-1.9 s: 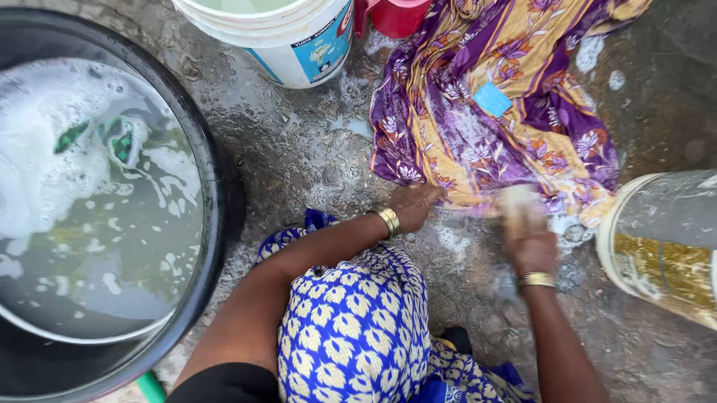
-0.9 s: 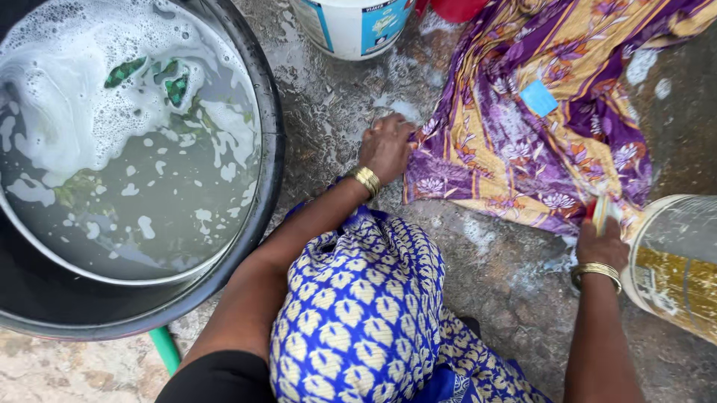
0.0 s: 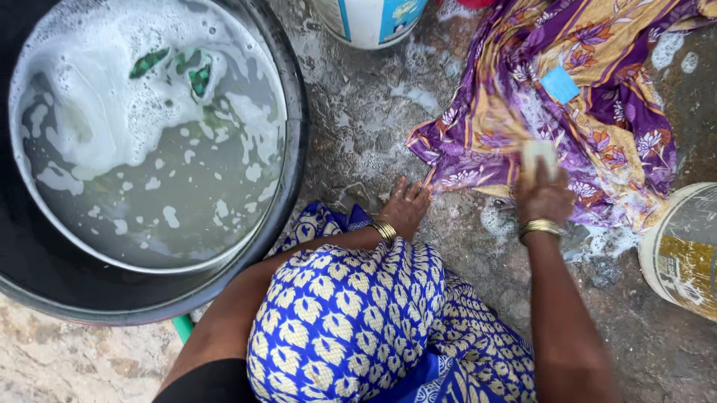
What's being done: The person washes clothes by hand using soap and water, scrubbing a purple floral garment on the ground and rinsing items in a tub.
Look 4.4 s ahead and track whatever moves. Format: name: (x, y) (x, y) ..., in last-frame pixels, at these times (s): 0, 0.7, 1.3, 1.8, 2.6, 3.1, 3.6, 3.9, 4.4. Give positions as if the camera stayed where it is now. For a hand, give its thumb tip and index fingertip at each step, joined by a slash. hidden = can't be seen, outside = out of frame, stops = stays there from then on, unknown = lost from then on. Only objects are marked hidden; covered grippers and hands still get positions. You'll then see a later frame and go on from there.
purple and yellow floral garment: (557, 110) (566, 110) (560, 110) (567, 111) (567, 115) (550, 112) (558, 99) (555, 115) (544, 100)
scrub brush with red bristles: (539, 162) (451, 144) (476, 156) (486, 178) (462, 188) (431, 169) (520, 167) (532, 183) (462, 141)
left hand: (416, 228)/(429, 198) (419, 221)/(423, 199) (419, 220)/(420, 200) (421, 217)/(420, 197) (440, 234)/(441, 235) (404, 219)/(398, 218) (426, 139)/(417, 149) (437, 144)/(442, 132) (404, 163)/(407, 154)
right hand: (519, 173)/(542, 161) (446, 162)/(447, 141) (475, 175)/(490, 157) (487, 196)/(504, 180) (472, 203)/(474, 184) (429, 184)/(427, 159) (506, 185)/(527, 164) (513, 198)/(539, 182) (466, 156)/(481, 133)

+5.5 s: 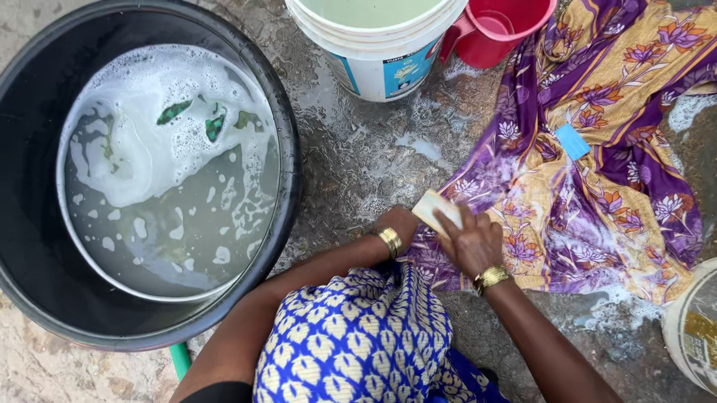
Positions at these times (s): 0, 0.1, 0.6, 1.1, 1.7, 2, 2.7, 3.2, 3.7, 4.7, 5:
purple and yellow floral garment: (583, 168) (578, 168) (569, 158) (580, 158) (579, 162) (572, 158) (576, 146) (572, 150) (575, 147) (569, 181) (571, 188)
scrub brush with red bristles: (438, 213) (463, 187) (463, 143) (507, 117) (546, 185) (546, 190) (456, 145) (487, 101) (504, 106) (599, 255) (555, 233)
left hand: (406, 228)/(406, 228) (404, 232)/(402, 233) (395, 248)/(389, 241) (394, 243)/(391, 241) (398, 235)/(395, 230) (441, 212)/(442, 170) (439, 205)/(432, 154) (438, 207)/(431, 156) (435, 207)/(427, 158) (432, 213)/(428, 165) (429, 214)/(429, 166)
right hand: (444, 225)/(450, 205) (461, 203)/(474, 181) (463, 175)/(476, 148) (494, 146)/(519, 140) (534, 208)/(556, 187) (533, 213)/(557, 192) (475, 173)/(508, 157) (485, 145)/(496, 122) (502, 139)/(527, 128) (564, 261)/(600, 250) (521, 237)/(559, 226)

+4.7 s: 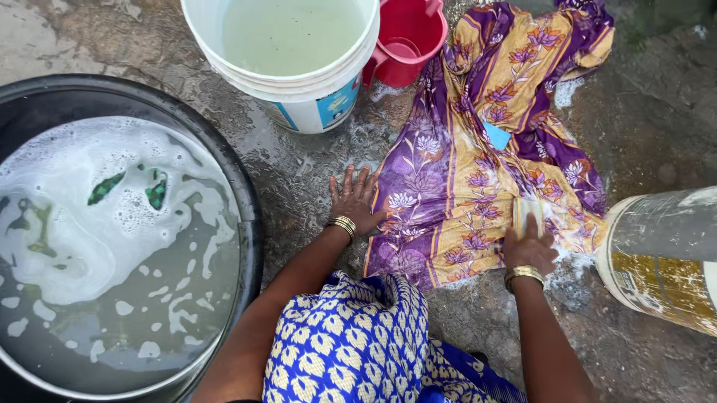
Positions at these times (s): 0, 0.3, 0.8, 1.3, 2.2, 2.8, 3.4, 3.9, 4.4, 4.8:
purple and yellow floral garment: (493, 162) (495, 168) (495, 164) (491, 161) (492, 142) (509, 111) (509, 111) (509, 111) (509, 111) (520, 116)
scrub brush with red bristles: (530, 218) (492, 209) (546, 209) (570, 221) (572, 211) stops
blue soap bar: (496, 135) (496, 135) (496, 135) (496, 135) (498, 144) (444, 182) hidden hidden (451, 169) (460, 160)
red plastic mug: (406, 38) (406, 38) (406, 38) (406, 38) (406, 38) (409, 23) (456, 190) (460, 178) (411, 22) (417, 27)
left hand: (388, 216)/(375, 173) (386, 217)/(375, 174) (386, 214)/(373, 172) (381, 215)/(370, 171) (389, 212)/(376, 169) (403, 65)/(406, 60) (477, 166)/(463, 162) (471, 142)/(449, 149) (407, 66)/(412, 46) (428, 190)/(444, 181)
right hand: (508, 231)/(533, 214) (469, 219)/(497, 202) (514, 215)/(543, 208) (543, 232)/(570, 226) (487, 156)/(499, 136) (433, 197)/(433, 179) (422, 179)/(425, 169) (440, 186)/(445, 177) (441, 178)/(446, 172) (455, 169)/(450, 164)

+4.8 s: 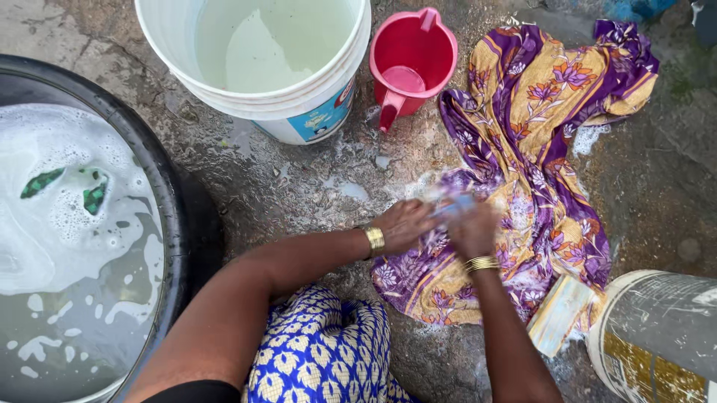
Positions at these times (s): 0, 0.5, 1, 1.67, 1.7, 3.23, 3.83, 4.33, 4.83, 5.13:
purple and yellow floral garment: (524, 179) (529, 185) (504, 185) (527, 162) (526, 161) (517, 209) (512, 212) (527, 223) (529, 231) (505, 236)
blue soap bar: (456, 206) (483, 189) (361, 224) (501, 165) (522, 172) (420, 233) (426, 193) (449, 177) (529, 243) (474, 231)
left hand: (415, 233)/(434, 225) (381, 269)/(380, 265) (314, 288)/(307, 289) (434, 201)/(438, 173) (433, 211)/(437, 183) (406, 358)/(403, 355) (412, 361)/(413, 359) (421, 355)/(419, 357) (405, 238)/(406, 233) (340, 231)/(335, 229)
right hand: (452, 211)/(450, 202) (477, 198)/(486, 184) (366, 222)/(352, 218) (494, 176)/(503, 163) (515, 180)/(519, 169) (422, 239)/(428, 221) (423, 199)/(429, 196) (437, 190)/(440, 175) (517, 244)/(528, 233) (454, 228)/(471, 222)

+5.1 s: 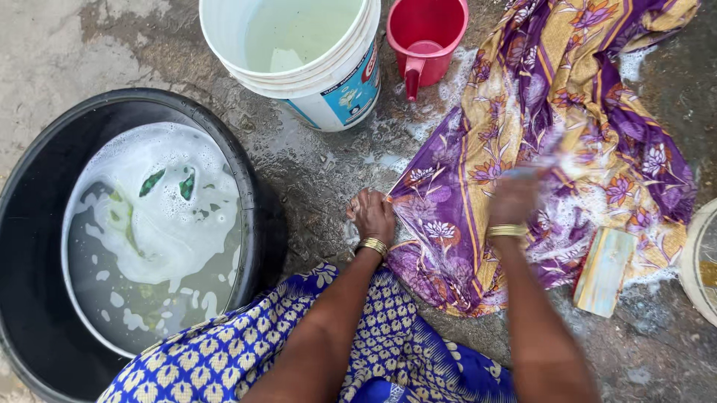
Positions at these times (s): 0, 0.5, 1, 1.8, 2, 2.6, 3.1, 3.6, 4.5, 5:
purple and yellow floral garment: (543, 157) (527, 156) (530, 149) (531, 144) (532, 152) (545, 165) (537, 167) (539, 160) (553, 169) (532, 173)
blue soap bar: (519, 175) (582, 156) (423, 138) (439, 113) stops
left hand: (386, 199)/(382, 199) (381, 194)/(372, 191) (379, 191)/(372, 189) (378, 188)/(366, 181) (377, 185)/(366, 178) (448, 260)/(461, 236) (469, 270)/(485, 241) (482, 239)/(495, 214) (520, 224)/(532, 195) (485, 207)/(490, 178)
right hand: (497, 175)/(514, 167) (554, 153)/(570, 146) (424, 152)/(426, 144) (502, 191)/(532, 172) (416, 224)/(424, 198) (495, 261)/(511, 230) (501, 256)/(518, 226) (503, 256)/(526, 225) (506, 256)/(524, 230) (537, 190)/(555, 171)

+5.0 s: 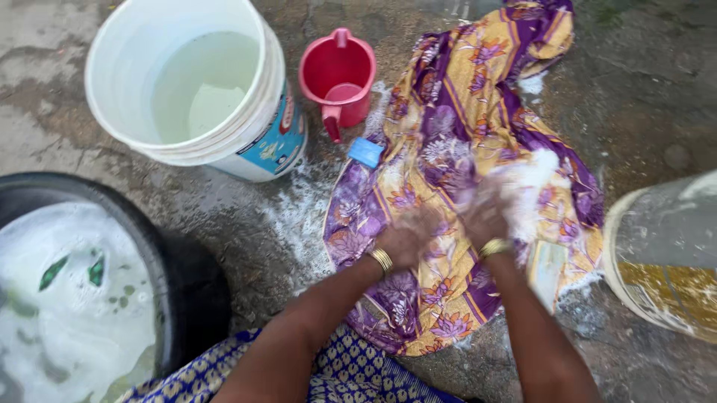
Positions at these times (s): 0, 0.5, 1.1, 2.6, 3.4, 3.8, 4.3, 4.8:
purple and yellow floral garment: (459, 190) (466, 192) (462, 192) (438, 184) (428, 169) (419, 177) (426, 179) (440, 178)
scrub brush with red bristles: (546, 274) (546, 274) (571, 306) (606, 363) stops
left hand: (421, 229)/(422, 201) (475, 283)/(478, 260) (475, 232)/(493, 205) (415, 254)/(439, 249) (370, 303)/(371, 299) (404, 279)/(391, 280) (449, 246)/(456, 237) (465, 267)/(489, 249)
right hand: (469, 205)/(482, 185) (500, 189)/(525, 168) (528, 240)/(550, 237) (519, 205)/(520, 196) (420, 221)/(433, 197) (488, 166)/(507, 151) (468, 270)/(473, 252) (484, 193)/(484, 191)

